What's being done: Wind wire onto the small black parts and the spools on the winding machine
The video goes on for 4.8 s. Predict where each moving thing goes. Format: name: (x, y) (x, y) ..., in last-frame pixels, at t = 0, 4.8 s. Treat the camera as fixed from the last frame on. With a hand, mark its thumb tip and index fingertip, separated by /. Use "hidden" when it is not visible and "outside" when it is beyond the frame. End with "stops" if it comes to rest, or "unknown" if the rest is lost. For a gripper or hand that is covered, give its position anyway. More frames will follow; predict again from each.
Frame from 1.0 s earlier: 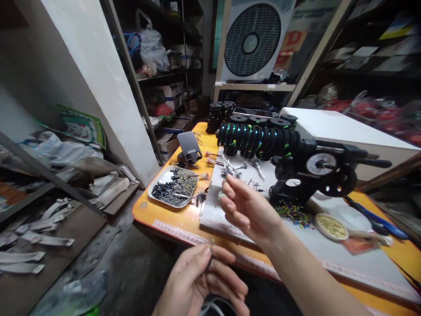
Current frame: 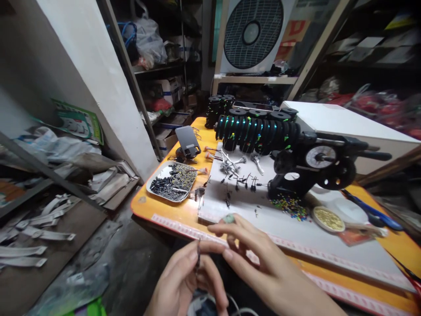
wire with small black parts (first): (199, 256) (196, 274)
right hand: (230, 244)/(215, 228) (201, 257)/(206, 236)

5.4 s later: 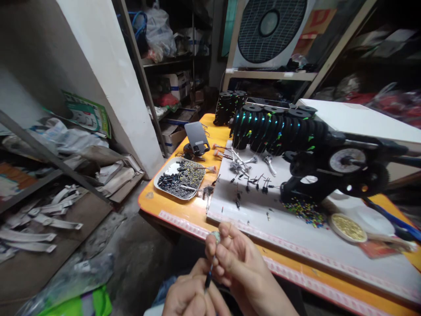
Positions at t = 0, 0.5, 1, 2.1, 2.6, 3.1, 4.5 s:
wire with small black parts (first): (209, 276) (208, 245) (234, 229) hidden (223, 259) hidden hidden
right hand: (216, 248)/(220, 237) (220, 244)/(235, 238) (261, 179)/(237, 179) (236, 165)/(247, 187) (236, 176)/(220, 187) (372, 251)/(344, 241) outside

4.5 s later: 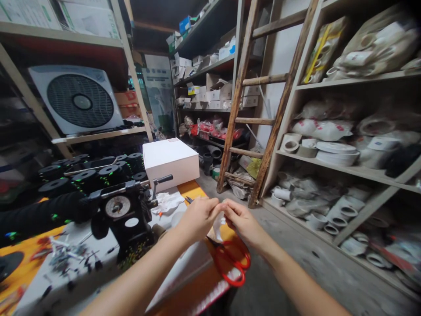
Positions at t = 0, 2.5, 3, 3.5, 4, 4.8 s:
crumpled white tissue: (218, 226) (181, 243) stops
right hand: (222, 205)/(223, 219) outside outside outside outside outside

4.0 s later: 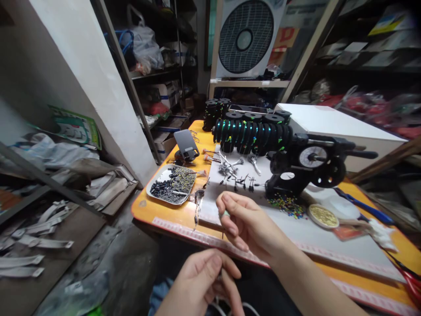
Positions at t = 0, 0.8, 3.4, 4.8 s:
wire with small black parts (second): (222, 239) (225, 229) (216, 255) (217, 270)
left hand: (217, 248)/(235, 273) (217, 249)/(235, 243) (219, 258)/(228, 287) (218, 242)/(221, 261)
right hand: (222, 196)/(222, 212) (227, 194)/(220, 211) (227, 185)/(234, 208) (222, 184)/(229, 204)

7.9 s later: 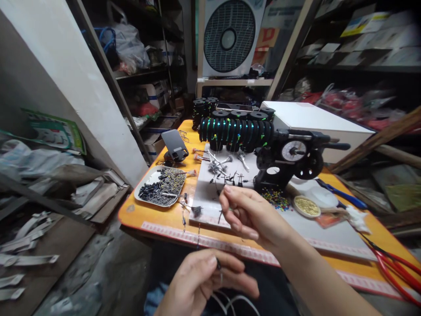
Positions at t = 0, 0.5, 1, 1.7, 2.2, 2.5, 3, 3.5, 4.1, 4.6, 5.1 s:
wire with small black parts (third): (218, 262) (217, 211) (211, 256) (213, 252) (214, 276) (214, 240) (219, 201) (221, 236) (218, 255) (207, 238) (196, 227)
left hand: (215, 255)/(241, 269) (221, 207)/(231, 221) (216, 223)/(226, 247) (209, 246)/(224, 267) (216, 254)/(225, 275) (219, 249)/(220, 247) (223, 205)/(226, 209) (221, 233)/(225, 249) (218, 236)/(225, 252) (206, 224)/(213, 218) (174, 212)/(179, 205)
right hand: (224, 187)/(225, 209) (215, 193)/(208, 205) (220, 176)/(231, 198) (221, 177)/(231, 198) (222, 177)/(232, 199) (218, 176)/(223, 198) (220, 177)/(216, 197) (220, 174)/(229, 195) (218, 174)/(226, 195) (221, 163)/(213, 157) (215, 162)/(215, 176)

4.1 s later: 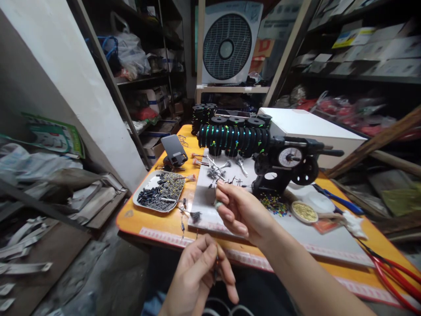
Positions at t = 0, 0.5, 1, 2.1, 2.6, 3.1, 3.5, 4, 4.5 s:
wire with small black parts (third): (217, 262) (206, 244) (195, 233) stops
wire with small black parts (fourth): hidden hidden (209, 183) (226, 262) (226, 267) (214, 245) (225, 221) (221, 260) (220, 248)
left hand: (216, 242)/(223, 258) (204, 230)/(211, 223) (173, 218)/(177, 210) (220, 251)/(245, 278) (219, 255)/(243, 289) (213, 212)/(229, 215) (230, 220)/(232, 244) (219, 238)/(240, 261) (213, 245)/(233, 270)
right hand: (217, 181)/(225, 201) (219, 169)/(212, 163) (214, 168)/(214, 181) (228, 184)/(239, 210) (227, 184)/(237, 209) (222, 191)/(212, 204) (230, 181)/(236, 204) (227, 177)/(239, 199) (229, 178)/(240, 199)

